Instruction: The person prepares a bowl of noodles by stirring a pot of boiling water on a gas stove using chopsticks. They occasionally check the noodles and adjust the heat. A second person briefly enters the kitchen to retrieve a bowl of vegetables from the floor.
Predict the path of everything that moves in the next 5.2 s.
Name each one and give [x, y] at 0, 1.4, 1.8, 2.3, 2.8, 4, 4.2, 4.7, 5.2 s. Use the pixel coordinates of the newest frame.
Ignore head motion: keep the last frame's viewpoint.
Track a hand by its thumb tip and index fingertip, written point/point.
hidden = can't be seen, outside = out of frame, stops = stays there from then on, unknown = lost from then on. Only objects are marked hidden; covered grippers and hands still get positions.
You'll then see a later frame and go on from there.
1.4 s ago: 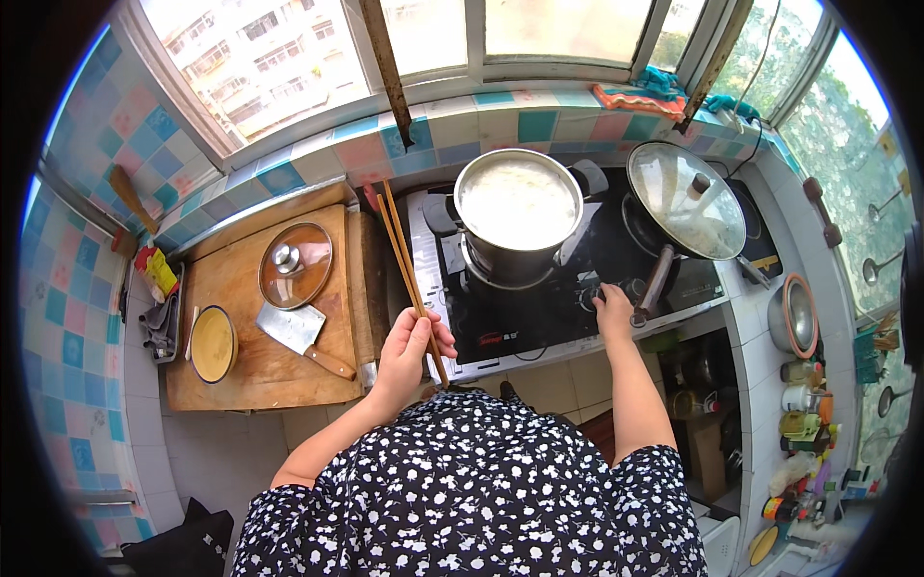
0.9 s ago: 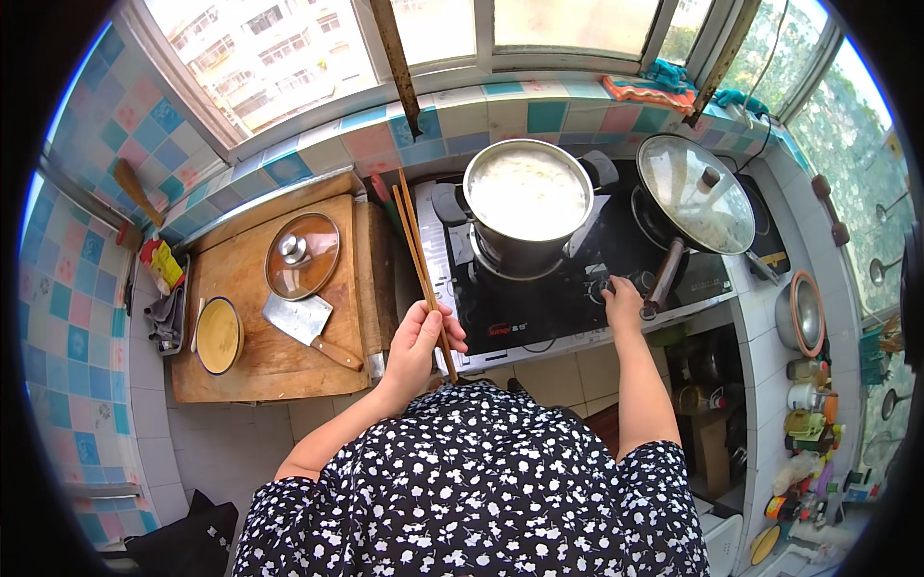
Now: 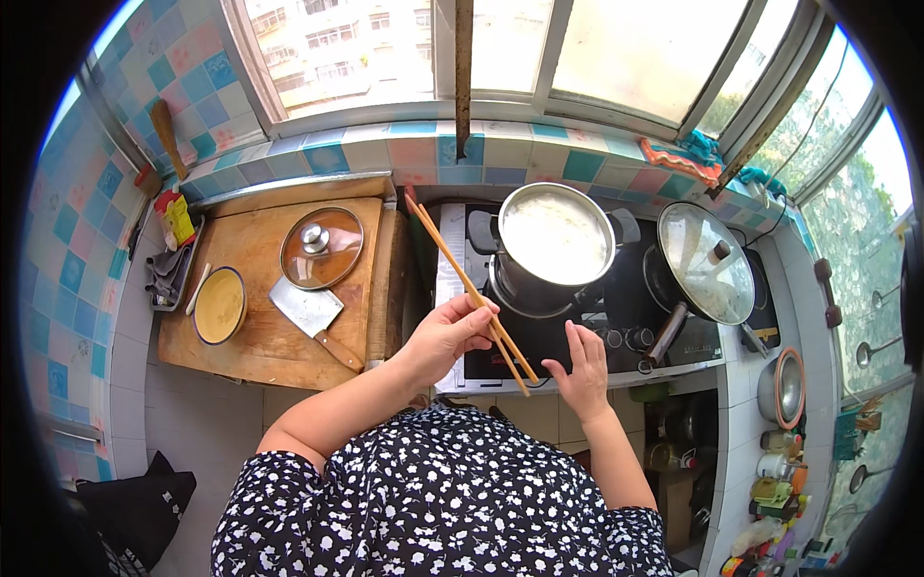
pair of wooden chopsticks: [474, 294] [621, 249] [626, 259] [617, 251] [631, 248] [616, 256] [620, 236] [609, 249] [626, 252]
left hand: [482, 311]/[495, 312] [404, 287]/[414, 272] [378, 341]/[385, 327] [388, 354]/[395, 343] [391, 354]/[399, 344] [391, 348]/[398, 338] stops
right hand: [550, 360]/[575, 321] [629, 245]/[629, 250] [635, 233]/[620, 252] [642, 236]/[623, 243] [623, 230]/[616, 241] [643, 236]/[625, 247] [652, 222]/[634, 230] [631, 224]/[622, 234] [633, 235]/[621, 244]

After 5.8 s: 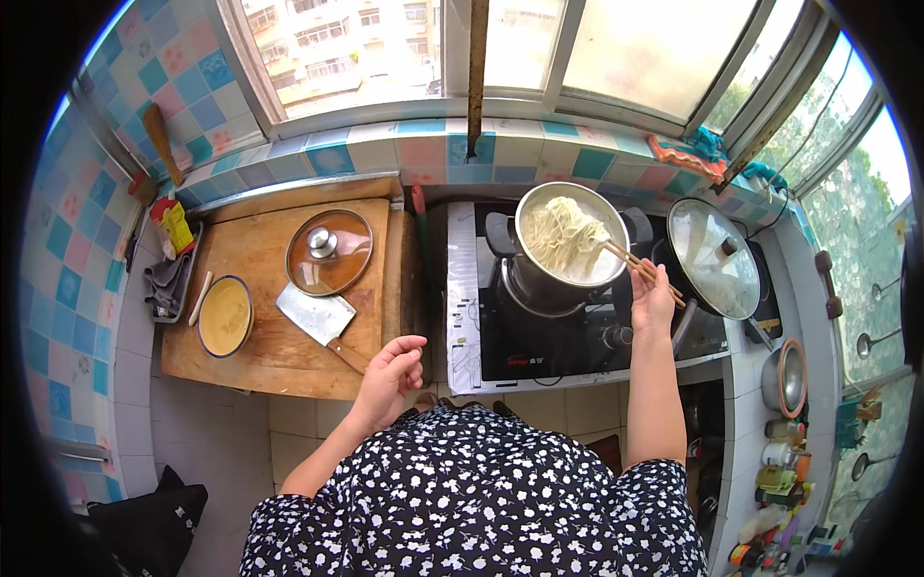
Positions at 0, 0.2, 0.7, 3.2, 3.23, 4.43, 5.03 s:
pair of wooden chopsticks: [642, 271] [647, 242] [636, 251] [632, 241] [630, 243] [282, 312] hidden
left hand: [416, 354]/[422, 344] [416, 354]/[422, 344] [419, 354]/[424, 344] [418, 357]/[426, 348] [418, 357]/[425, 348] [312, 326]/[290, 323] [463, 573]/[463, 570]
right hand: [663, 264]/[644, 261] [676, 234]/[659, 234] [645, 224]/[636, 239] [642, 224]/[629, 234] [642, 225]/[627, 235] [524, 377]/[509, 364] [485, 459]/[476, 463]

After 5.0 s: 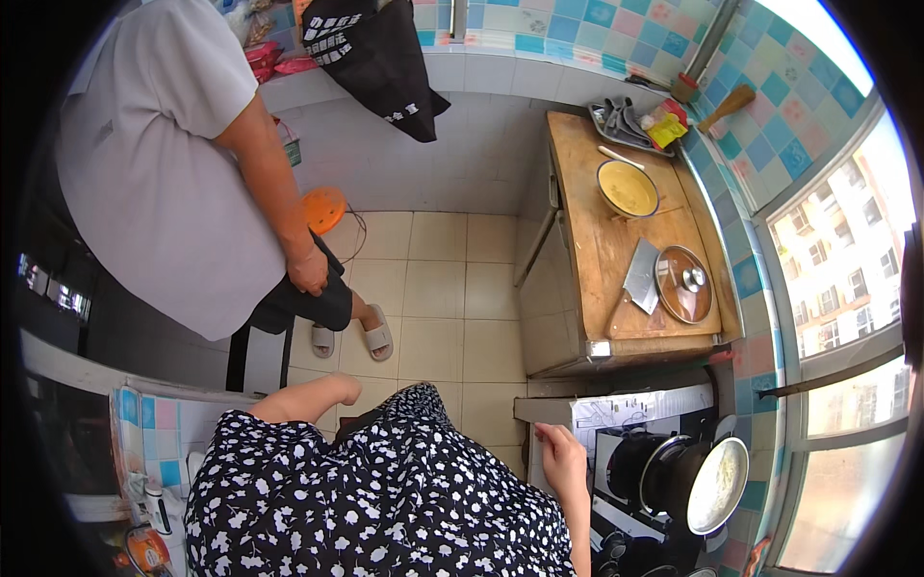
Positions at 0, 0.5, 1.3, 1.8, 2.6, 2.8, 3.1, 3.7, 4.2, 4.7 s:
left hand: [349, 397]/[350, 396] [374, 322]/[381, 324] [297, 151]/[303, 155] [246, 202]/[253, 203] [181, 251]/[178, 254] [180, 282]/[177, 287] [133, 294]/[136, 298] [92, 343]/[93, 342] [81, 330]/[82, 326] [69, 339]/[71, 338]
right hand: [546, 436]/[541, 428] [447, 290]/[448, 290] [335, 136]/[335, 140] [313, 132]/[312, 137] [180, 219]/[176, 227] [157, 248]/[157, 255] [126, 268]/[128, 271] [85, 299]/[85, 304] [75, 291]/[76, 293] [61, 302]/[62, 304]

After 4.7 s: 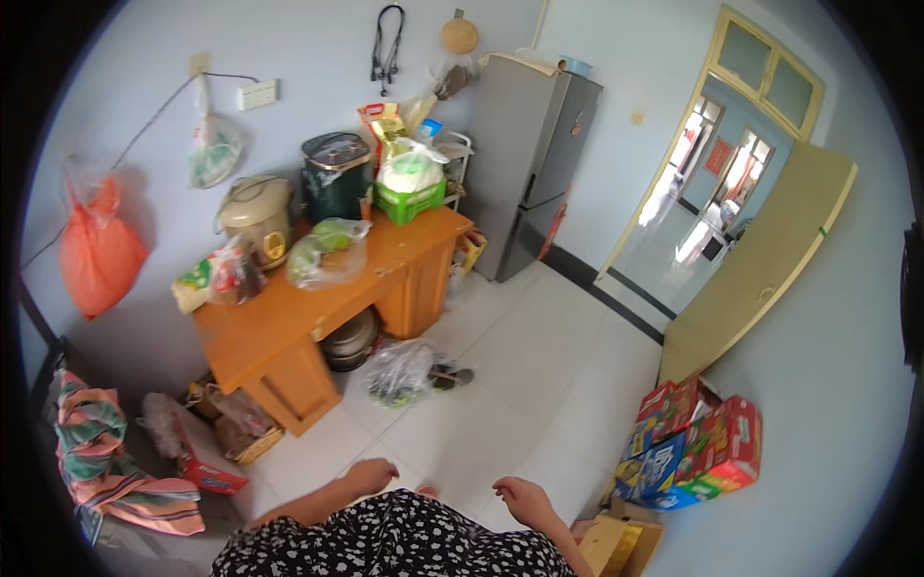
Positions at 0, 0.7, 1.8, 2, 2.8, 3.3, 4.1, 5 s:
gray upper refrigerator door: [564, 141] [564, 141] [535, 140] [535, 139] [587, 133] [612, 148] [553, 120] hidden
left hand: [391, 477]/[397, 477] [535, 296]/[535, 300] [553, 221]/[548, 222] [563, 227]/[557, 228] [576, 240]/[572, 240] [571, 229]/[569, 231] [566, 225]/[562, 227] [618, 380]/[609, 384]
right hand: [503, 491]/[497, 489] [583, 281]/[580, 283] [523, 155]/[520, 153] [524, 153]/[524, 153] [581, 169]/[579, 168] [642, 166]/[646, 166] [532, 139]/[539, 127] [583, 350]/[581, 357]

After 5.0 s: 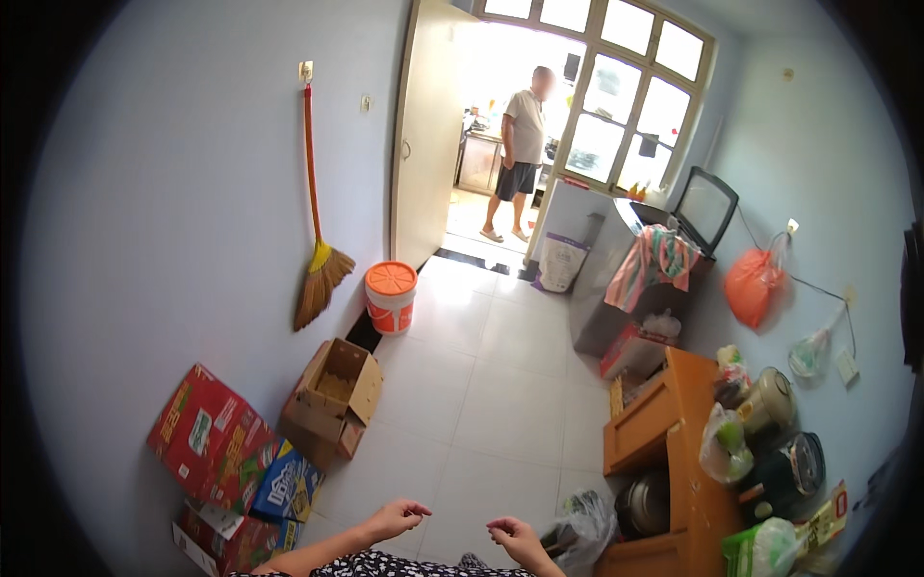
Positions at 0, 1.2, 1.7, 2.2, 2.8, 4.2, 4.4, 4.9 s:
left hand: [422, 518]/[432, 514] [483, 235]/[486, 237] [494, 203]/[495, 205] [479, 181]/[480, 183] [487, 176]/[489, 178] [496, 166]/[497, 170] [499, 168]/[501, 171] [489, 166]/[491, 167]
right hand: [496, 529]/[491, 524] [521, 243]/[519, 243] [522, 208]/[519, 209] [501, 181]/[499, 183] [511, 177]/[510, 178] [506, 165]/[505, 168] [506, 166]/[503, 167] [495, 149]/[492, 149]

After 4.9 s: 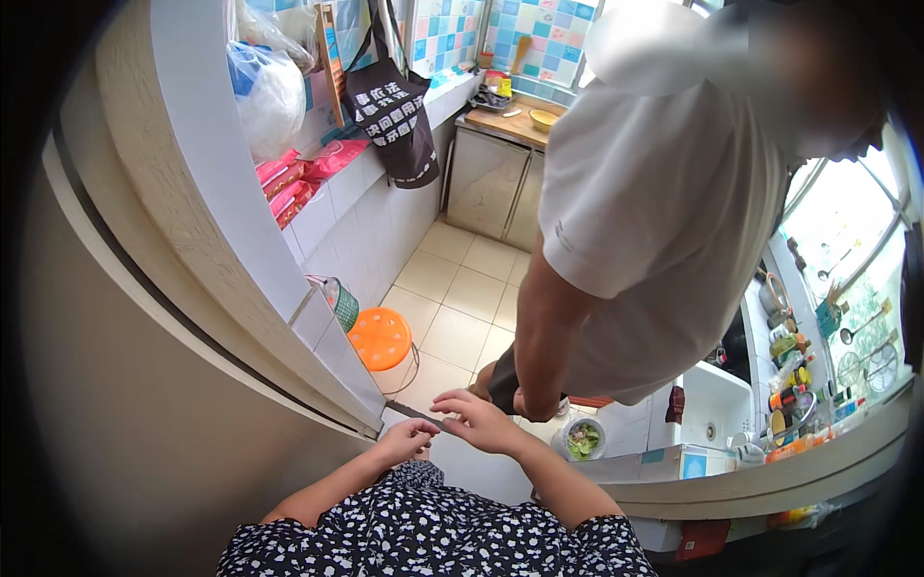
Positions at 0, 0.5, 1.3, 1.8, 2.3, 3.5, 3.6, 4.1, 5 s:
pair of wooden chopsticks: hidden hidden hidden hidden hidden [541, 127] [536, 128] [567, 118] [628, 158]
yellow bowl with blue rim: [544, 120] [544, 120] [544, 120] [544, 120] [544, 120] [527, 112] stops
left hand: [429, 436]/[438, 434] [399, 346]/[407, 342] [482, 286]/[485, 288] [504, 229]/[505, 234] [529, 139]/[524, 144] [516, 124]/[511, 123] [514, 124]/[510, 123] [548, 122]/[552, 115] [634, 165]/[634, 162]
right hand: [445, 421]/[435, 410] [554, 324]/[549, 313] [528, 277]/[519, 273] [562, 257]/[559, 257] [563, 202]/[563, 203] [548, 139]/[552, 138] [552, 142]/[554, 141] [582, 130]/[583, 132] [677, 209]/[685, 207]

